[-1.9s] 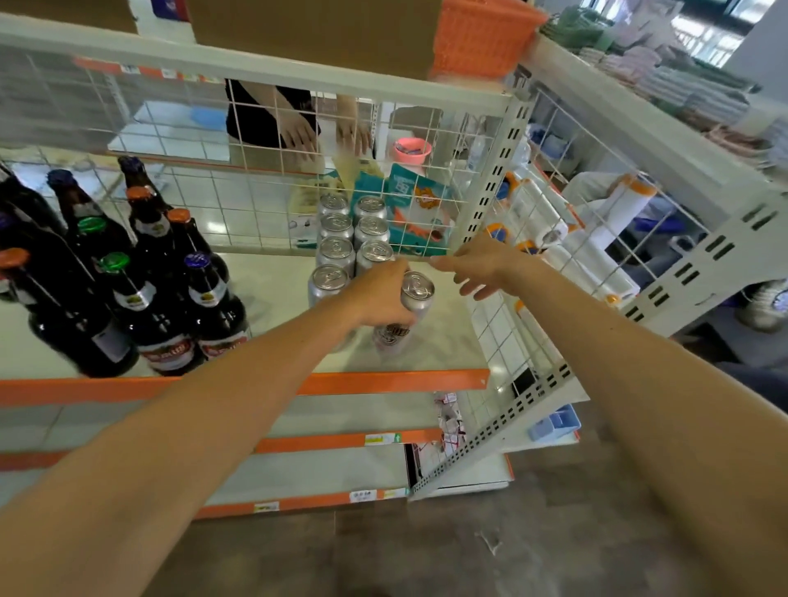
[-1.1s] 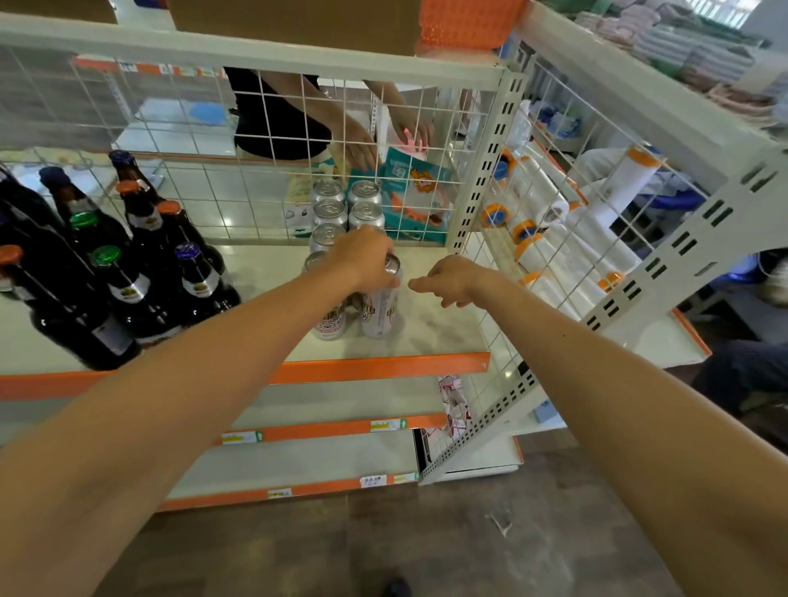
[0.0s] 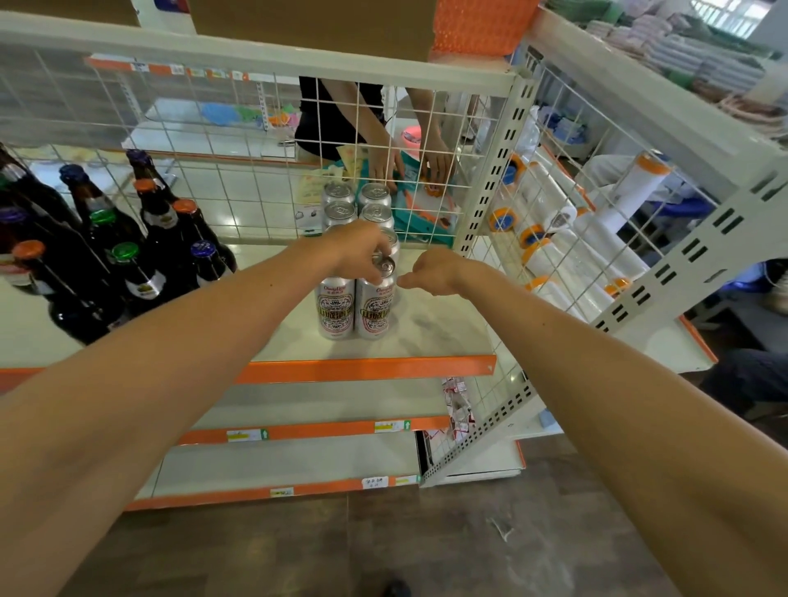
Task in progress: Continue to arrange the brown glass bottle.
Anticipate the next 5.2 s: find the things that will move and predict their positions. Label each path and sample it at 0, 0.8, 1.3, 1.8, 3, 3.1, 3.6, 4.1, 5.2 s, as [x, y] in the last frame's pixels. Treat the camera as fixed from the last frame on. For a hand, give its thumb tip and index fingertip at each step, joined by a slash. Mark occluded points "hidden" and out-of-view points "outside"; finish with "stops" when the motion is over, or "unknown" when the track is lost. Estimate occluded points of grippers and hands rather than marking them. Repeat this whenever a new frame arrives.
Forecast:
left hand: [381, 283]/[388, 258] [345, 289]/[336, 259] [354, 285]/[350, 252] [353, 287]/[348, 251] [185, 165]/[164, 158] [136, 182]/[116, 182] outside outside outside
right hand: [396, 276]/[426, 293] [363, 284]/[384, 252] [371, 285]/[392, 258] [369, 284]/[390, 256] [245, 210]/[279, 169] [197, 217]/[233, 174] [80, 239]/[115, 188] [22, 171]/[77, 139] [19, 121]/[53, 102]

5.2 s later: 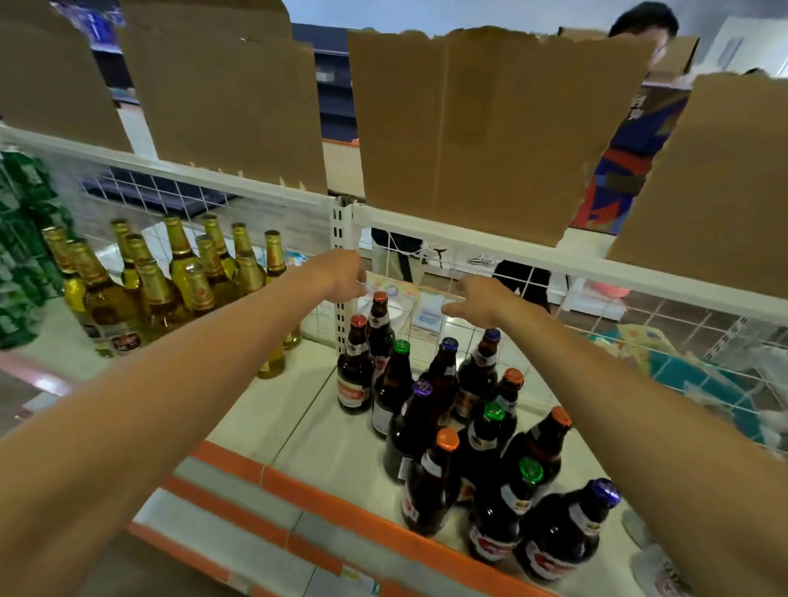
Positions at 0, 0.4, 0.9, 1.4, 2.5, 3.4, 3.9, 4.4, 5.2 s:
brown bottle with red cap: [379, 332] [379, 332] [361, 329] [349, 333] [348, 329] [337, 326] [342, 296] stops
brown bottle with red cap: [355, 370] [355, 370] [341, 360] [333, 353] [357, 322] [342, 317] stops
brown bottle with green cap: [392, 394] [392, 394] [392, 394] [392, 394] [392, 394] [392, 394] [384, 391] [360, 374] [332, 358]
brown bottle with blue cap: [440, 379] [440, 379] [440, 379] [440, 379] [440, 379] [440, 379] [440, 379] [440, 379] [409, 381]
left hand: [367, 289]/[363, 277] [342, 312]/[357, 304] [376, 305]/[380, 303] [366, 307]/[366, 300] [363, 302]/[366, 296] [371, 284]/[380, 269] [397, 357]/[422, 347] [381, 338]/[367, 333] [362, 313]/[335, 312]
right hand: [442, 307]/[456, 287] [389, 305]/[405, 294] [349, 335]/[368, 333] [350, 337]/[363, 333] [396, 316]/[406, 314] [402, 310]/[418, 300] [435, 316]/[428, 314] [423, 332]/[426, 325] [446, 362]/[449, 351]

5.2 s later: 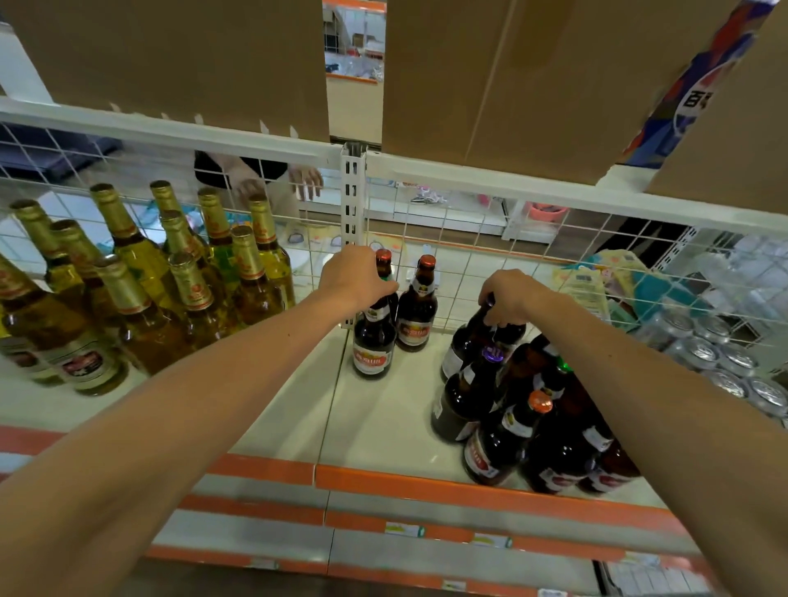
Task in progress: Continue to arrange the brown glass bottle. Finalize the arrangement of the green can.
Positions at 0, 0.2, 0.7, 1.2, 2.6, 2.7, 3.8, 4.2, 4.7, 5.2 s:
brown bottle with green cap: [373, 337] [371, 338] [369, 335] [368, 334] [381, 311] stops
brown bottle with blue cap: [465, 347] [459, 346] [410, 346] [411, 342] [416, 366] stops
brown bottle with purple cap: [465, 398] [465, 398] [465, 398] [465, 398] [463, 402] [463, 404] [400, 378] [359, 376] [363, 379] [366, 379]
left hand: [396, 282]/[369, 285] [395, 278]/[367, 281] [383, 298]/[385, 274] [380, 298]/[383, 275] [440, 345]/[448, 328] [439, 354]/[447, 336] [435, 331]/[404, 327] [389, 327]/[355, 326] [390, 330]/[355, 328] [402, 318]/[374, 312]
right hand: [493, 319]/[490, 307] [479, 318]/[487, 312] [412, 299]/[436, 293] [420, 315]/[433, 299] [470, 362]/[501, 355] [471, 361]/[499, 353] [470, 314]/[496, 334] [431, 320]/[456, 336] [434, 335]/[457, 349] [469, 334]/[499, 354]

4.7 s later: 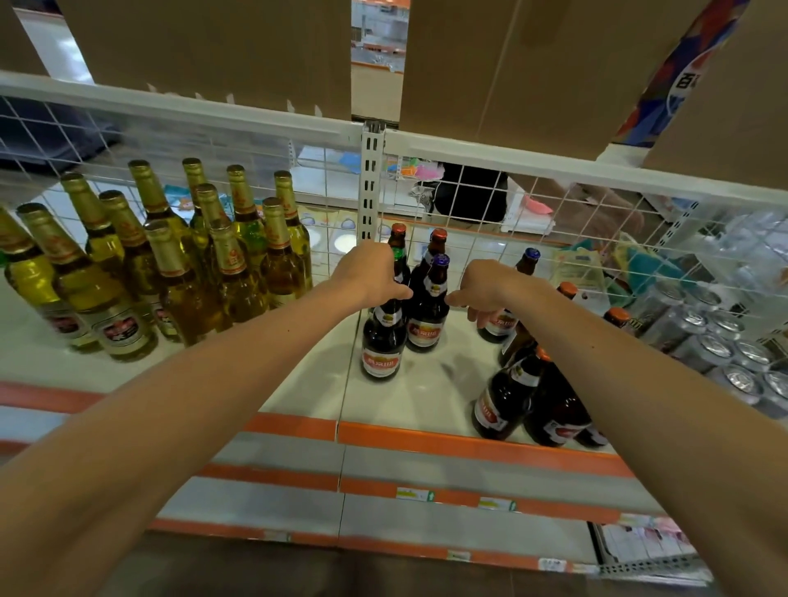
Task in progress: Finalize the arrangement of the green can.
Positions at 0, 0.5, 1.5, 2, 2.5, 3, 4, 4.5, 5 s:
brown bottle with green cap: hidden hidden [543, 352] [505, 342] [453, 334] [433, 341] [425, 341] stops
brown bottle with blue cap: [502, 310] [502, 310] [502, 310] [502, 310] [502, 310] [502, 310] [502, 310] [502, 310] [526, 294]
left hand: [408, 293]/[378, 290] [420, 280]/[393, 276] [545, 313]/[539, 301] [495, 327]/[497, 299] [479, 313]/[465, 302] [456, 320]/[443, 299] [443, 308]/[452, 286] [503, 262]/[503, 246] [535, 265]/[537, 244]
right hand: [448, 297]/[469, 310] [480, 296]/[508, 313] [546, 322]/[575, 326] [515, 304]/[540, 310] [474, 285]/[484, 294] [492, 285]/[512, 307] [501, 299]/[522, 323] [564, 276]/[579, 293] [578, 259]/[585, 271]

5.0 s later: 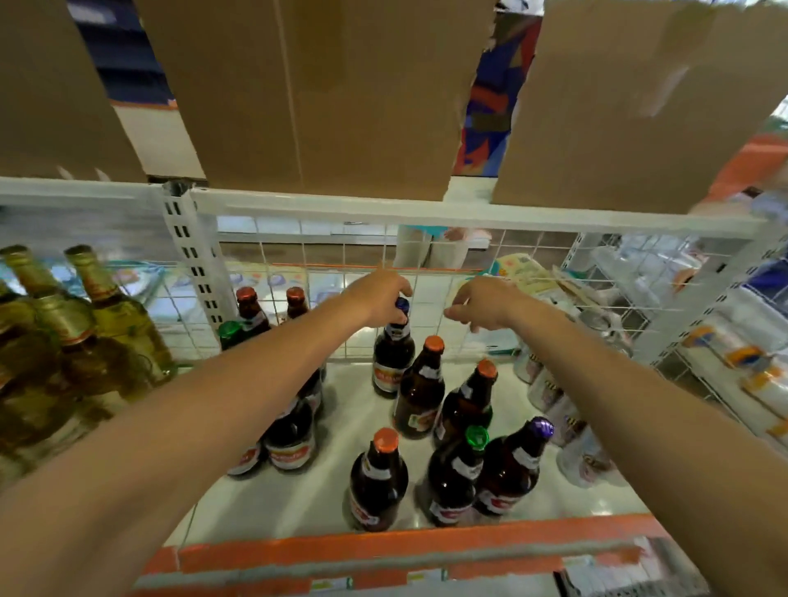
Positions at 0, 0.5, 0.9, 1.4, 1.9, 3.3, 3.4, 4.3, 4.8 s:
brown bottle with blue cap: [393, 354] [386, 346] [351, 337] [337, 343] [344, 315] stops
brown bottle with orange cap: [420, 391] [420, 391] [420, 391] [420, 391] [413, 387] [341, 382] [341, 382] [348, 355] [348, 355]
brown bottle with orange cap: [377, 484] [377, 484] [377, 484] [377, 484] [377, 484] [377, 484] [377, 484] [378, 480] [355, 450]
left hand: [404, 317]/[408, 291] [397, 316]/[394, 303] [367, 306]/[363, 295] [350, 309]/[343, 300] [382, 317]/[384, 304] [351, 362]/[345, 335] [351, 362]/[346, 335] [387, 466]/[405, 430] [373, 427]/[344, 413]
right hand: [444, 308]/[458, 318] [428, 316]/[442, 324] [422, 314]/[434, 321] [419, 322]/[433, 326] [423, 352]/[435, 347] [391, 324]/[408, 329] [399, 330]/[415, 334] [395, 401]/[400, 402] [393, 425]/[400, 424]

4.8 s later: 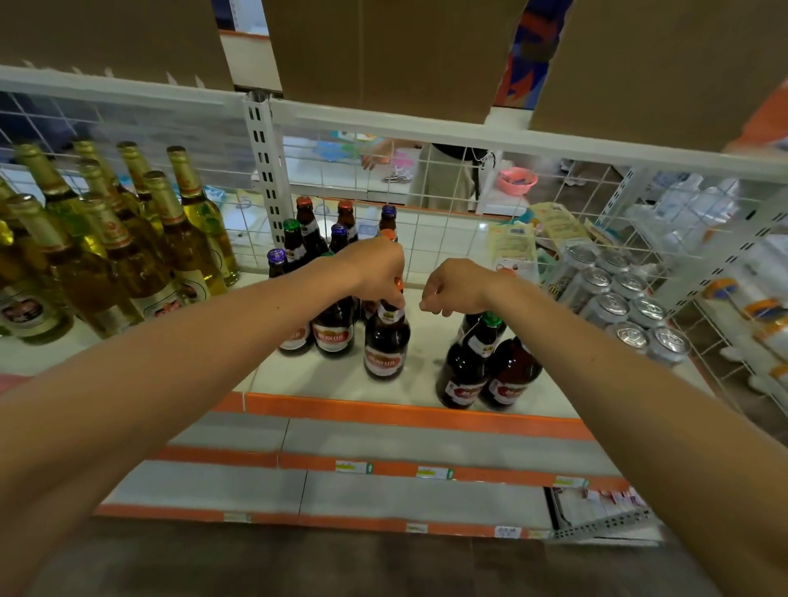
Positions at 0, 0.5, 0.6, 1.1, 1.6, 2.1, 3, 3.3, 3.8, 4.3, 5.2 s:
brown bottle with orange cap: [387, 337] [376, 317] stops
brown bottle with orange cap: [475, 325] [475, 325] [475, 325] [475, 325] [483, 314] [458, 293] [424, 258] [420, 258] [421, 258] [423, 259] [426, 245]
left hand: [406, 304]/[384, 291] [389, 281]/[371, 273] [389, 280]/[370, 273] [406, 264]/[386, 258] [458, 273]/[462, 259] [448, 249]/[451, 237] [430, 234]/[425, 231] [427, 231]/[423, 227] [430, 229]/[427, 223] [433, 227]/[431, 210] [487, 320]/[468, 300]
right hand: [423, 304]/[428, 307] [411, 309]/[420, 313] [411, 311]/[421, 316] [427, 296]/[436, 299] [491, 279]/[505, 275] [468, 255]/[483, 258] [444, 227]/[428, 218] [439, 221]/[426, 209] [474, 236]/[472, 230] [475, 253]/[473, 248] [507, 300]/[509, 299]

